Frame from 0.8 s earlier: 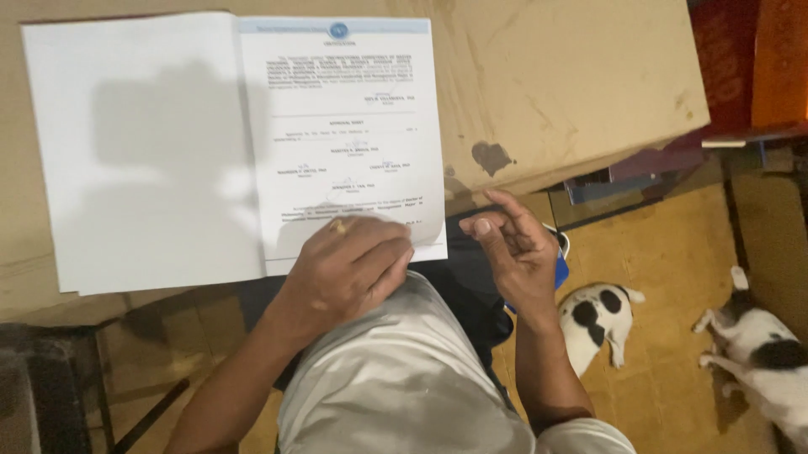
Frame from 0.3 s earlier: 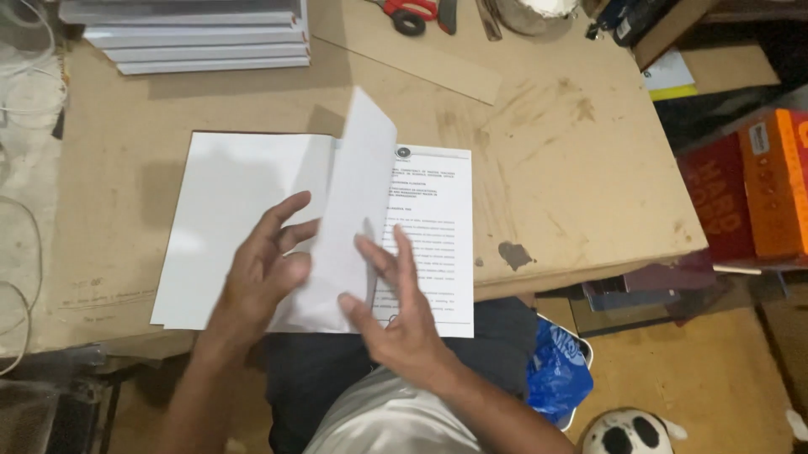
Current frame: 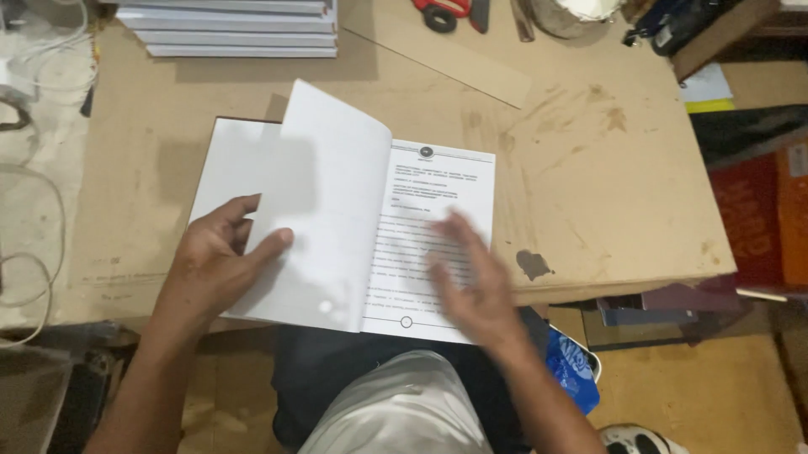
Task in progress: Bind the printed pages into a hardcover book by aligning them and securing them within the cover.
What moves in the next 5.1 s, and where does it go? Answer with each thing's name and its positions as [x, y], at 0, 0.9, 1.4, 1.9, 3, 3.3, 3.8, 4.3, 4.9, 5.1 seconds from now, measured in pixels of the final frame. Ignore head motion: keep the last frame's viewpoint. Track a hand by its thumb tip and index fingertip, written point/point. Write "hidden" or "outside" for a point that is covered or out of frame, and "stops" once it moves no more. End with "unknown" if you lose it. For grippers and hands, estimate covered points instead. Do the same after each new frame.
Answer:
open hardcover book with printed pages: [360, 230] [357, 228] [353, 224] [351, 224] [348, 230] [348, 231] [341, 229] [335, 235] [337, 235] [345, 226]
left hand: [287, 236]/[269, 202] [232, 237]/[219, 211] [225, 241]/[207, 210] [223, 245]/[203, 212] [210, 240]/[194, 210] [214, 241]/[207, 211] [362, 256]/[368, 212] [396, 265]/[397, 233] [435, 323]/[434, 254] [419, 347]/[420, 307]
right hand: [433, 261]/[448, 216] [479, 196]/[506, 157] [482, 199]/[507, 165] [485, 199]/[513, 167] [489, 201]/[514, 166] [490, 202]/[514, 166] [486, 200]/[509, 167] [481, 203]/[509, 168] [517, 193]/[516, 167] [518, 189]/[542, 164]

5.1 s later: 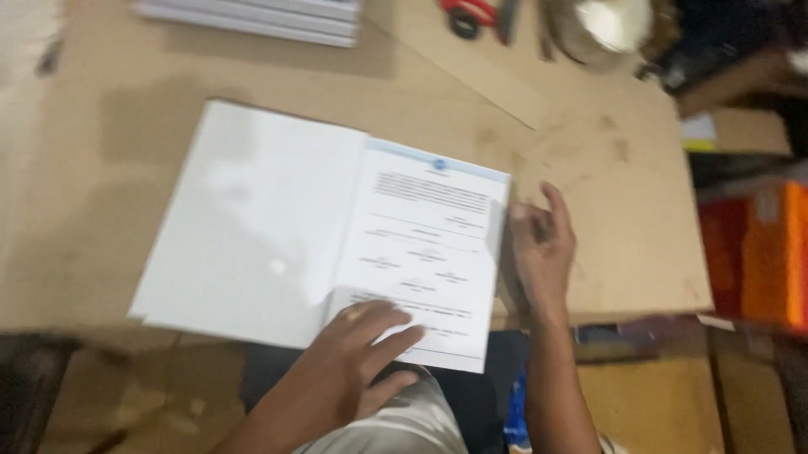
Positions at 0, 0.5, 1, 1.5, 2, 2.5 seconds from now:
left hand: [416, 375]/[419, 333] [435, 368]/[438, 356] [481, 377]/[491, 351] [459, 395]/[440, 294] [456, 394]/[435, 293] [452, 391]/[436, 293]
right hand: [522, 210]/[544, 185] [516, 180]/[523, 153] [497, 191]/[518, 157] [367, 186]/[403, 114] [371, 131]/[401, 84] [382, 170]/[350, 130]

